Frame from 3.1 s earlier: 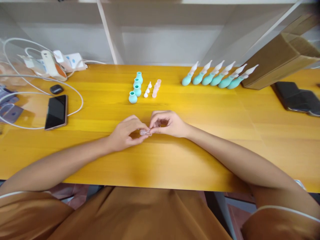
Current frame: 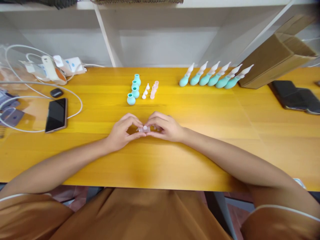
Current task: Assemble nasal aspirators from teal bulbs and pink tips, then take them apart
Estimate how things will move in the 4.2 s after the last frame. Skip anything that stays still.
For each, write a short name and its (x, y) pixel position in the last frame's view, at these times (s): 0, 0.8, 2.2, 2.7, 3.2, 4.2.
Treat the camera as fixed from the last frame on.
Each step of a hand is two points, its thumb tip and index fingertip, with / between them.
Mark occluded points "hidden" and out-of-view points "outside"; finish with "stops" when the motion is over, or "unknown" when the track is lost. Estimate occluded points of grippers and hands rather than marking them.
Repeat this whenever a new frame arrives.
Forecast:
white pointed nozzle tip: (146, 129) (140, 126) (143, 128) (143, 128) (141, 124) (143, 126)
translucent pink connector: (142, 130) (154, 115) (152, 127) (153, 126) (148, 124) (149, 126)
left hand: (146, 135)/(141, 129) (141, 128)/(141, 126) (143, 130)/(148, 124) (144, 130)/(147, 128) (142, 126)/(144, 123) (144, 128)/(141, 128)
right hand: (146, 136)/(144, 127) (151, 118)/(147, 112) (149, 137)/(150, 127) (149, 138)/(150, 127) (151, 127)/(144, 124) (149, 132)/(150, 127)

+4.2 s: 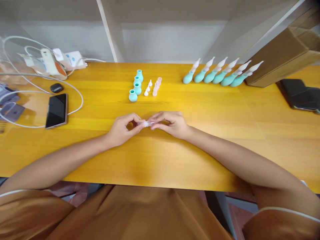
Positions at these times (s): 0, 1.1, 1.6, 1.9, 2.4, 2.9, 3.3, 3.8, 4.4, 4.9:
teal rubber bulb: (133, 96) (133, 96) (133, 96) (133, 96) (133, 96) (133, 96) (131, 95) (135, 98) (156, 105) (160, 104)
white pointed nozzle tip: (145, 124) (145, 126) (144, 124) (144, 120) (143, 119) (133, 108) (133, 104) (135, 106) (143, 121) (137, 111)
translucent pink connector: (150, 123) (150, 125) (150, 123) (152, 120) (149, 119) (141, 107) (138, 103) (141, 105) (150, 121) (143, 109)
left hand: (146, 126)/(143, 126) (145, 128)/(142, 128) (145, 126)/(142, 125) (144, 120)/(141, 119) (144, 119)/(138, 119) (135, 110)/(135, 108) (133, 103)/(134, 103) (136, 106)/(136, 106) (144, 120)/(144, 120) (138, 111)/(138, 111)
right hand: (151, 130)/(151, 125) (152, 133)/(149, 129) (150, 131)/(150, 127) (151, 131)/(149, 118) (149, 128)/(148, 118) (156, 109)/(158, 117) (156, 105)/(156, 108) (160, 101)/(159, 107) (156, 110)/(151, 104) (158, 102)/(157, 107)

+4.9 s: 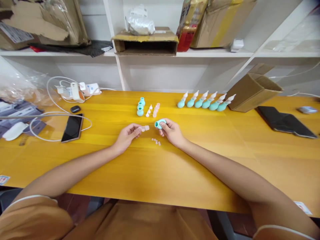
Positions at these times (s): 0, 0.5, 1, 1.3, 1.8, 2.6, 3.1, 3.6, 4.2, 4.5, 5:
teal rubber bulb: (160, 124) (156, 128) (154, 126) (155, 126) (156, 127) (156, 130) (156, 131) (155, 132) (156, 134) (155, 133) (153, 135)
white pointed nozzle tip: (142, 129) (141, 131) (139, 128) (140, 129) (139, 130) (139, 134) (139, 134) (139, 134) (140, 138) (139, 135) (138, 130)
translucent pink connector: (146, 128) (147, 129) (144, 126) (145, 127) (145, 128) (145, 132) (145, 132) (145, 133) (146, 136) (145, 134) (144, 132)
left hand: (142, 129)/(142, 129) (144, 131)/(142, 130) (141, 127)/(139, 129) (142, 128)/(139, 131) (142, 128)/(138, 132) (145, 133)/(140, 135) (145, 134)/(140, 135) (145, 135)/(140, 135) (145, 139)/(141, 139) (144, 137)/(141, 136) (143, 132)/(141, 130)
right hand: (159, 122)/(158, 126) (155, 126)/(153, 126) (155, 130)/(151, 122) (156, 130)/(153, 123) (156, 129)/(154, 125) (157, 132)/(154, 128) (156, 135)/(152, 127) (156, 137)/(151, 129) (157, 135)/(159, 139) (157, 135)/(157, 137) (154, 138)/(152, 136)

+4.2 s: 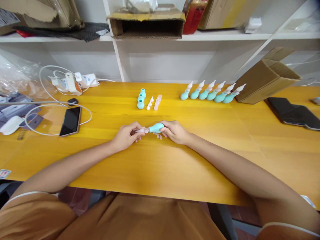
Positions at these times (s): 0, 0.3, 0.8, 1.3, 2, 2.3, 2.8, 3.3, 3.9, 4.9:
teal rubber bulb: (157, 128) (157, 127) (154, 129) (157, 126) (165, 109) (185, 99) (186, 101) stops
white pointed nozzle tip: (141, 131) (140, 129) (138, 124) (143, 125) (166, 99) (191, 88) stops
translucent pink connector: (146, 130) (146, 128) (144, 126) (148, 126) (166, 104) (188, 93) (189, 95) stops
left hand: (146, 133)/(142, 132) (145, 131)/(142, 130) (143, 126)/(142, 123) (141, 126)/(145, 124) (138, 122)/(142, 122) (139, 123)/(143, 126) (140, 124)/(144, 127) (140, 125)/(145, 127) (141, 125)/(146, 128) (147, 135)/(143, 131)
right hand: (159, 129)/(160, 133) (158, 128)/(158, 131) (155, 132)/(153, 130) (154, 131)/(152, 124) (165, 111)/(166, 108) (183, 99)/(188, 97) (185, 99)/(190, 100) (210, 94)/(197, 100) (157, 109)/(151, 107) (145, 132)/(147, 132)

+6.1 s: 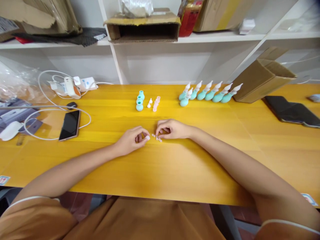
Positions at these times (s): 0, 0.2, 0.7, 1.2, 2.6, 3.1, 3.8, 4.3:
right hand: (158, 139)/(156, 137) (158, 139)/(157, 138) (152, 139)/(154, 135) (151, 143)/(152, 140) (151, 141)/(153, 135) (152, 139)/(155, 134) (162, 117)/(165, 122) (165, 107)/(167, 118)

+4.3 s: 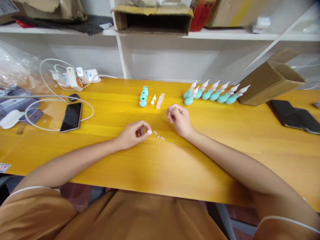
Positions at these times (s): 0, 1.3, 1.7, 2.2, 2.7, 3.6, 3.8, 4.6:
translucent pink connector: (158, 105) (159, 105) (157, 111) (146, 124) (144, 123) (144, 128) stops
tiny translucent valve: (154, 132) (154, 132) (154, 132) (154, 132) (153, 131) (149, 129) stops
left hand: (151, 133)/(149, 131) (145, 130)/(145, 126) (146, 129)/(145, 123) (149, 131)/(144, 127) (146, 127)/(144, 120) (150, 135)/(142, 127) stops
right hand: (169, 104)/(171, 115) (160, 108)/(157, 104) (156, 112)/(156, 107) (145, 124)/(149, 124) (156, 132)/(157, 133) (152, 131)/(152, 129) (151, 132)/(152, 130) (150, 131)/(151, 130)

